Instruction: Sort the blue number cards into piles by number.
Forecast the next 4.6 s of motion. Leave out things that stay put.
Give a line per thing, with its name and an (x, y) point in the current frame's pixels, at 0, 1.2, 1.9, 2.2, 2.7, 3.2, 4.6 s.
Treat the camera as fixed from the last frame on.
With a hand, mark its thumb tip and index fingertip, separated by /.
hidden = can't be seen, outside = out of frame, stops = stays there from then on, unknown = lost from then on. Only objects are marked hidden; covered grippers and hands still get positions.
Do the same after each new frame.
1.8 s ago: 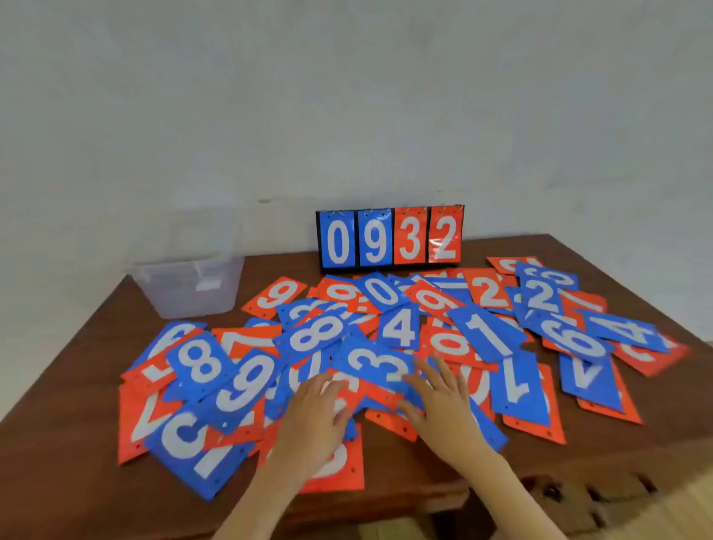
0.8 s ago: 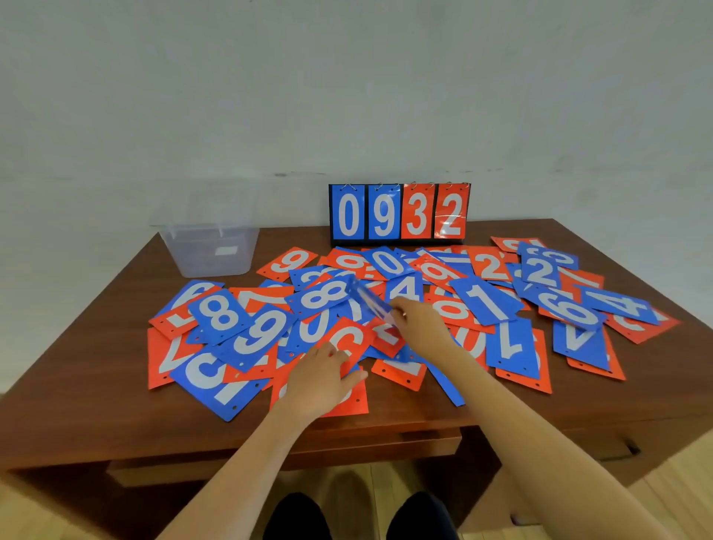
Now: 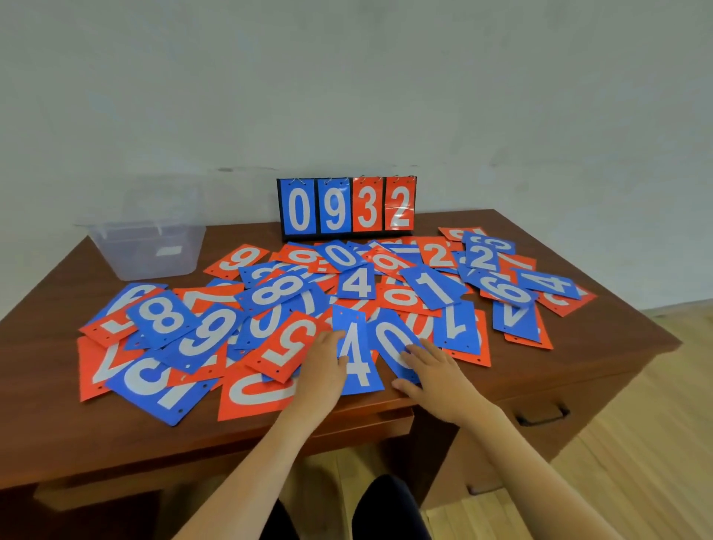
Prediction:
stack of blue number cards: (355, 352) (412, 334) (383, 309) (371, 309) (402, 316) (406, 327) (393, 300)
blue 0/9 card: (396, 345) (448, 341) hidden hidden hidden hidden hidden
blue 1/2 card: (431, 287) (431, 287) (430, 277) (420, 265) (442, 318) hidden hidden
left hand: (345, 349)/(344, 324) (428, 330)/(429, 313) (367, 309)/(376, 290) (358, 307)/(372, 294) (389, 316)/(404, 300) (396, 326)/(400, 314) (375, 300)/(390, 285)
right hand: (393, 378)/(397, 346) (451, 303)/(462, 286) (414, 289)/(423, 294) (429, 277)/(429, 269) (466, 311)/(470, 305) (449, 325)/(461, 314) (492, 260)/(482, 266)

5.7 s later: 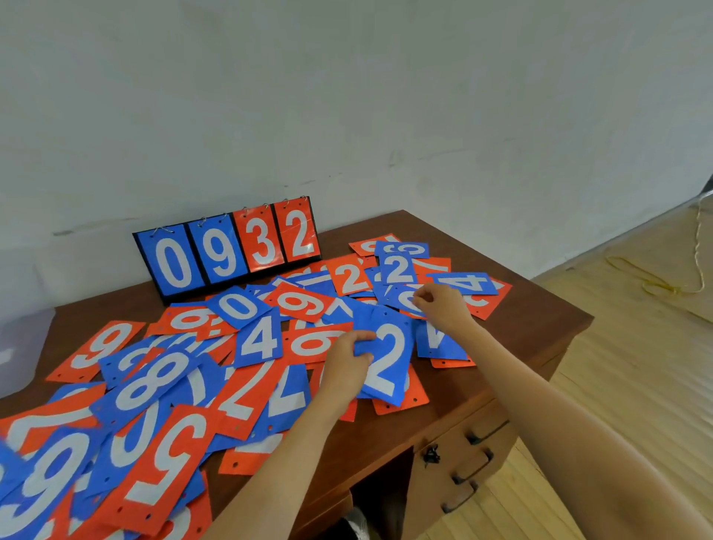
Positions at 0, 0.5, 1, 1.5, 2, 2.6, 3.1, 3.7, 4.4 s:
stack of blue number cards: (381, 353) (352, 348) (332, 370) (324, 380) (355, 381) (358, 381) (335, 379) (299, 367) (302, 354)
blue 6/7 card: (405, 299) (402, 303) (387, 300) (363, 363) hidden hidden hidden hidden hidden
blue 2/3 card: (439, 341) (439, 341) (439, 341) (439, 341) (431, 339) (429, 332) (390, 391) hidden hidden
left hand: (368, 351)/(376, 334) (340, 345)/(341, 331) (318, 372)/(320, 353) (324, 382)/(326, 360) (335, 378)/(338, 365) (338, 375)/(338, 361) (321, 376)/(325, 360) (280, 367)/(285, 351) (286, 350)/(288, 336)
right hand: (412, 297)/(415, 295) (417, 322)/(408, 312) (410, 298)/(408, 292) (385, 350)/(390, 339) (413, 359)/(429, 330) (432, 340)/(430, 339) (395, 321)/(393, 324) (365, 322)/(378, 306) (348, 315)/(370, 286)

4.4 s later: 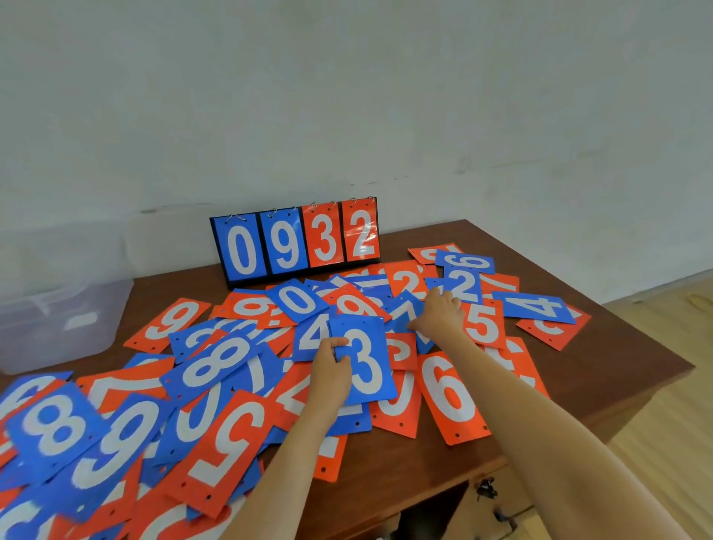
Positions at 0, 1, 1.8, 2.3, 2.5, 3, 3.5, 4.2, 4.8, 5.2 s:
stack of blue number cards: (362, 359) (398, 379) (396, 321) (397, 326) (397, 334) (390, 369) (431, 361) (451, 328) (450, 333) (435, 347)
blue 7 card: (403, 312) (444, 389) hidden hidden hidden hidden hidden hidden hidden hidden
blue 2/1 card: (461, 285) (461, 285) (460, 278) (451, 272) (444, 272) (427, 347) hidden hidden hidden hidden
blue 4 card: (534, 307) (534, 307) (534, 307) (534, 307) (534, 307) (534, 307) (534, 307) (523, 309) (531, 307) (485, 316)
left hand: (346, 352)/(349, 338) (402, 368)/(399, 357) (385, 315)/(383, 304) (385, 322)/(383, 309) (383, 328)/(382, 312) (384, 367)/(384, 344) (414, 354)/(415, 348) (436, 317)/(440, 312) (433, 323)/(438, 314) (416, 344)/(425, 326)
right hand: (407, 324)/(432, 297) (454, 357)/(462, 340) (439, 288)/(458, 284) (449, 298)/(452, 270) (468, 288)/(466, 254) (459, 354)/(459, 324) (484, 338)/(478, 322) (504, 311)/(522, 292) (552, 293)/(546, 278) (507, 299)/(506, 288)

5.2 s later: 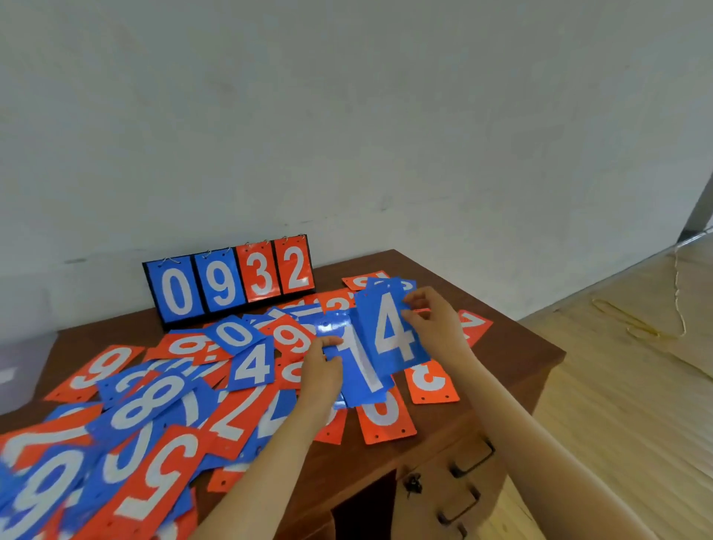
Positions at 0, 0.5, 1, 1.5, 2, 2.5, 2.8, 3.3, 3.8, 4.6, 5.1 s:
stack of blue number cards: (352, 357) (334, 378) (331, 348) (328, 347) (326, 350) (296, 352) (312, 355) (322, 351) (323, 351) (308, 368) (325, 343)
blue 4 card: (391, 326) (349, 374) hidden hidden hidden hidden hidden hidden hidden hidden hidden
blue 2 card: (372, 315) (372, 315) (373, 316) (377, 322) (382, 292) (335, 330) (323, 353) hidden hidden hidden hidden
blue 8 card: hidden hidden hidden hidden (374, 327) (371, 327) (370, 327) (367, 327) (374, 319) (328, 337) hidden
left hand: (335, 357)/(342, 340) (323, 371)/(321, 359) (316, 343)/(315, 331) (316, 343)/(314, 333) (310, 347)/(310, 333) (288, 350)/(288, 332) (307, 348)/(301, 337) (312, 347)/(309, 333) (314, 344)/(310, 332) (302, 349)/(297, 342) (309, 354)/(313, 331)
right hand: (405, 310)/(403, 300) (354, 353)/(356, 342) (366, 316)/(391, 308) (366, 328)/(395, 313) (396, 285)/(393, 286) (346, 314)/(351, 315) (325, 329)/(338, 328) (369, 334)/(386, 309) (387, 314)/(387, 304) (348, 337)/(352, 322) (365, 328)/(367, 308)

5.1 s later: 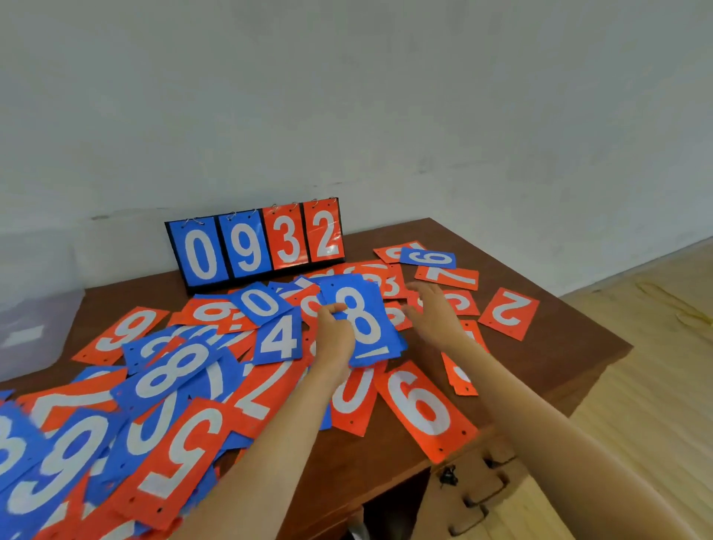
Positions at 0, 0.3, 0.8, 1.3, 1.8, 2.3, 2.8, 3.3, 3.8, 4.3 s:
stack of blue number cards: (359, 321) (369, 288) (367, 287) (354, 300) (284, 379) (262, 411) (235, 370) (225, 352) (214, 361) (235, 383)
blue 6/5 card: (428, 258) (424, 255) (423, 258) (390, 257) (325, 362) (287, 399) hidden hidden hidden hidden
blue 0/1 card: (260, 303) (260, 303) (260, 303) (260, 303) (260, 303) (260, 303) (260, 303) (256, 301) (258, 293) (271, 360)
left hand: (341, 332)/(346, 307) (354, 294)/(358, 275) (358, 289)/(358, 273) (340, 304)/(344, 284) (267, 389)/(277, 356) (268, 397)/(250, 387) (216, 374)/(211, 358) (207, 352)/(203, 337) (197, 365)/(193, 345) (241, 369)/(225, 365)
right hand: (403, 306)/(405, 284) (413, 269)/(423, 246) (408, 263)/(414, 261) (410, 270)/(407, 263) (336, 324)/(331, 303) (291, 358)/(302, 348) (284, 337)/(295, 321) (252, 318)/(272, 314) (284, 285)/(283, 283) (302, 377)/(295, 349)

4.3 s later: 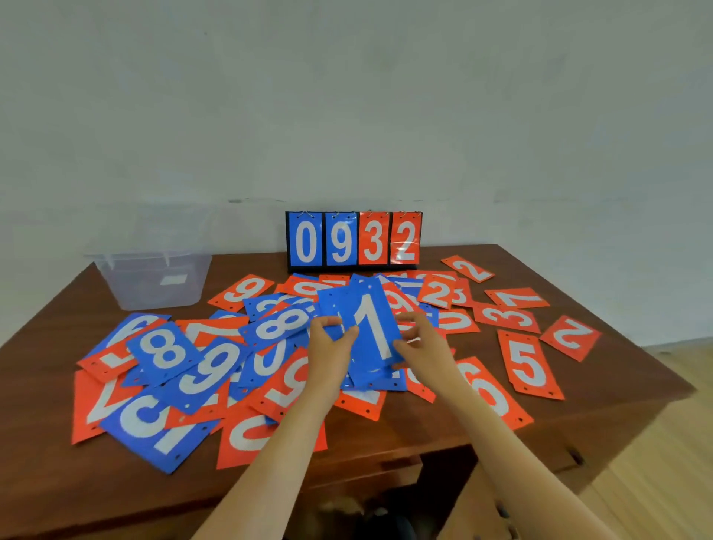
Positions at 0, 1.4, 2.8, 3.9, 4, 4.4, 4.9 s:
stack of blue number cards: (348, 334) (326, 370) (325, 333) (374, 343) (387, 345) (377, 334) (362, 319)
blue 7/6 card: (389, 379) (376, 362) hidden hidden hidden hidden hidden
blue 4 card: (363, 317) (363, 317) (360, 315) (404, 332) (403, 336) hidden hidden
red 9 card: (398, 298) (398, 298) (398, 298) (398, 298) (398, 298) (398, 298) (390, 315)
left hand: (354, 324)/(342, 319) (314, 371)/(313, 351) (315, 329)/(310, 318) (375, 328)/(368, 322) (383, 331)/(374, 326) (365, 328)/(363, 318) (351, 313)/(347, 302)
right hand: (396, 341)/(393, 319) (396, 357)/(385, 356) (344, 318)/(371, 313) (410, 334)/(422, 315) (407, 339)/(419, 321) (413, 318)/(410, 313) (395, 326)/(389, 318)

